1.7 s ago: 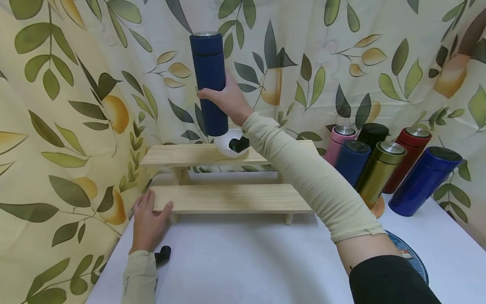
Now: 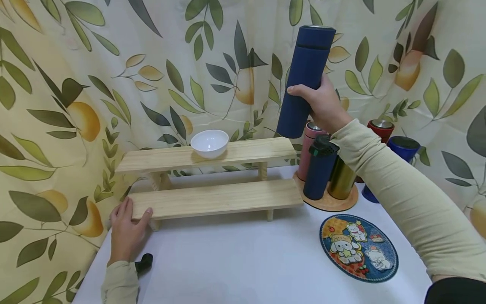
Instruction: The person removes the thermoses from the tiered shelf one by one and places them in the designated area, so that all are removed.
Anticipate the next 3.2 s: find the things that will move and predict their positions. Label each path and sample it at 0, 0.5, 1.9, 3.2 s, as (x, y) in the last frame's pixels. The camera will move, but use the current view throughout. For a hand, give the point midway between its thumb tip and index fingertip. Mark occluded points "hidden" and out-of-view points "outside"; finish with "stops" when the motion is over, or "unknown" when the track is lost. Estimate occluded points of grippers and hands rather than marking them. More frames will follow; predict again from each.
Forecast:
dark blue thermos with silver lid: (304, 82) (319, 102) (352, 181) (353, 202)
right hand: (304, 75) (320, 95) (354, 173) (374, 185)

